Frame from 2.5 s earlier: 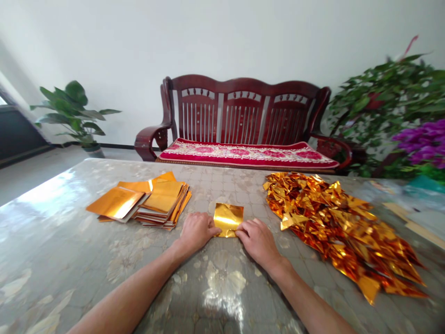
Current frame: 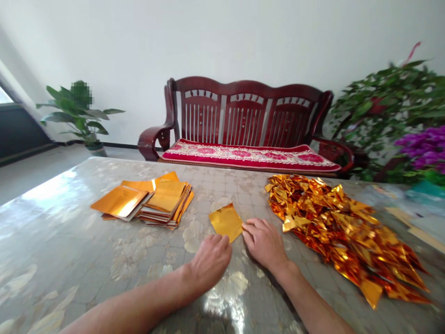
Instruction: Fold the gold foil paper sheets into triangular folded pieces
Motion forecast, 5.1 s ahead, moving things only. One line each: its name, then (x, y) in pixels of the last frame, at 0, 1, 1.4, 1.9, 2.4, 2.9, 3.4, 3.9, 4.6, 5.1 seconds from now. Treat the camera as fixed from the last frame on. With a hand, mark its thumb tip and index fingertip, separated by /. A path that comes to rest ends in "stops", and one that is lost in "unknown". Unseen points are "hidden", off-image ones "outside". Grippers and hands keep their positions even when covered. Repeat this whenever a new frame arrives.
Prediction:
gold foil paper sheet with white back: (226, 224) (226, 229) (226, 238) (229, 232) (236, 226) (234, 225) stops
left hand: (224, 253)/(226, 255) (234, 252)/(238, 254) (230, 234)/(235, 217) (223, 222)/(224, 223) (224, 230)/(228, 226) (226, 228)/(229, 227) (225, 228)/(227, 229) (222, 231)/(224, 234) (222, 228)/(220, 232) (222, 226)/(218, 231)
right hand: (246, 230)/(241, 227) (244, 227)/(243, 217) (241, 230)/(239, 215) (236, 236)/(236, 217) (253, 227)/(244, 225) (249, 226)/(242, 228) (246, 229)/(241, 232) (239, 236)/(237, 236) (242, 232)/(243, 235) (240, 232)/(245, 237)

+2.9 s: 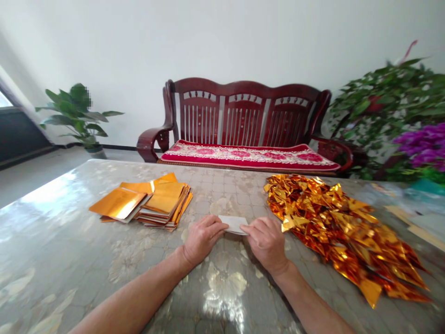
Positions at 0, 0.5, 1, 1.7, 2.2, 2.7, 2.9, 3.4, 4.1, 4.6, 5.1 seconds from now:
left hand: (224, 228)/(228, 227) (224, 229)/(226, 230) (221, 231)/(223, 234) (221, 229)/(219, 233) (220, 227)/(217, 232) (221, 227)/(216, 230) (220, 227)/(216, 230) (220, 227)/(216, 229) (219, 228)/(216, 226) (225, 241)/(229, 238) (223, 244)/(226, 242)
right hand: (248, 227)/(241, 228) (244, 229)/(240, 232) (238, 236)/(236, 236) (241, 232)/(242, 236) (239, 232)/(244, 237) (238, 231)/(245, 236) (238, 230)/(246, 237) (237, 229)/(246, 236) (238, 227)/(248, 235) (241, 225)/(251, 233) (241, 230)/(246, 228)

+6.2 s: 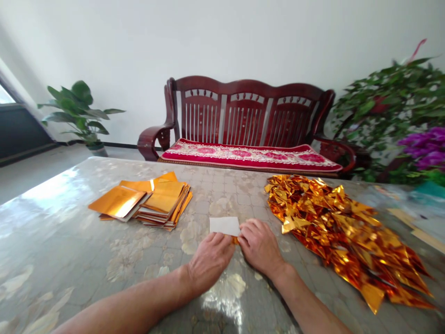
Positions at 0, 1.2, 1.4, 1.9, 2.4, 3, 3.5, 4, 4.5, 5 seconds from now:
gold foil paper sheet with white back: (225, 228) (234, 235) (232, 238) (233, 245) (234, 244) (234, 242) (233, 236) (231, 231) stops
left hand: (231, 254)/(231, 251) (221, 238)/(224, 230) (220, 235)/(225, 231) (220, 238)/(225, 236) (220, 247)/(225, 241) (219, 252)/(228, 247) (220, 242)/(221, 242) (220, 229)/(218, 236) (219, 228)/(216, 234) (217, 230)/(215, 233)
right hand: (241, 236)/(241, 238) (235, 240)/(233, 246) (236, 238)/(229, 238) (243, 232)/(239, 234) (247, 234)/(242, 236) (247, 248)/(240, 243) (244, 248)/(239, 235) (242, 236)/(238, 239) (239, 232)/(241, 237) (241, 231)/(242, 236)

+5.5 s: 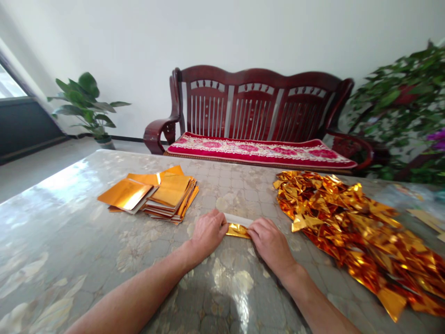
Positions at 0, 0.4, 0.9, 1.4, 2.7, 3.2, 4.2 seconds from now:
left hand: (224, 224)/(223, 227) (225, 223)/(223, 226) (226, 224)/(222, 226) (225, 221)/(221, 225) (233, 246)/(239, 237) (229, 237)/(237, 240) (232, 235)/(235, 235)
right hand: (250, 228)/(249, 233) (251, 227)/(253, 232) (251, 227)/(253, 232) (253, 226)/(254, 232) (252, 228)/(250, 232) (245, 237)/(243, 234) (241, 232)/(240, 231)

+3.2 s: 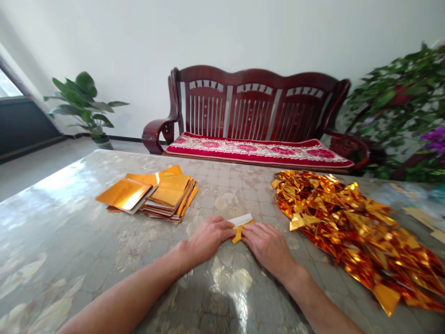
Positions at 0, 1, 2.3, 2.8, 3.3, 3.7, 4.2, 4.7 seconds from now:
left hand: (228, 237)/(236, 239) (231, 234)/(234, 234) (230, 227)/(230, 230) (227, 229)/(230, 233) (229, 232)/(231, 234) (230, 231)/(230, 234) (232, 229)/(229, 232) (233, 228)/(229, 230)
right hand: (244, 236)/(242, 233) (240, 231)/(239, 230) (243, 227)/(240, 229) stops

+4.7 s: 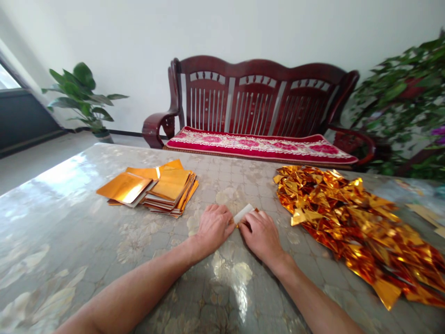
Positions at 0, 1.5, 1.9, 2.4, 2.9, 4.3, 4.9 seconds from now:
gold foil paper sheet with white back: (238, 217) (243, 217) (246, 217) (248, 217) (251, 219) (249, 227) (248, 229)
left hand: (234, 223)/(230, 224) (237, 227)/(240, 230) (242, 238)/(241, 235) (243, 229)/(243, 230) (249, 230)/(255, 224) (251, 235)/(251, 224) (252, 236)/(248, 223)
right hand: (242, 222)/(244, 227) (248, 219)/(253, 222) (250, 217)/(254, 221) (255, 215)/(253, 217) (258, 214)/(257, 212) (256, 217)/(252, 219) (253, 220)/(251, 225)

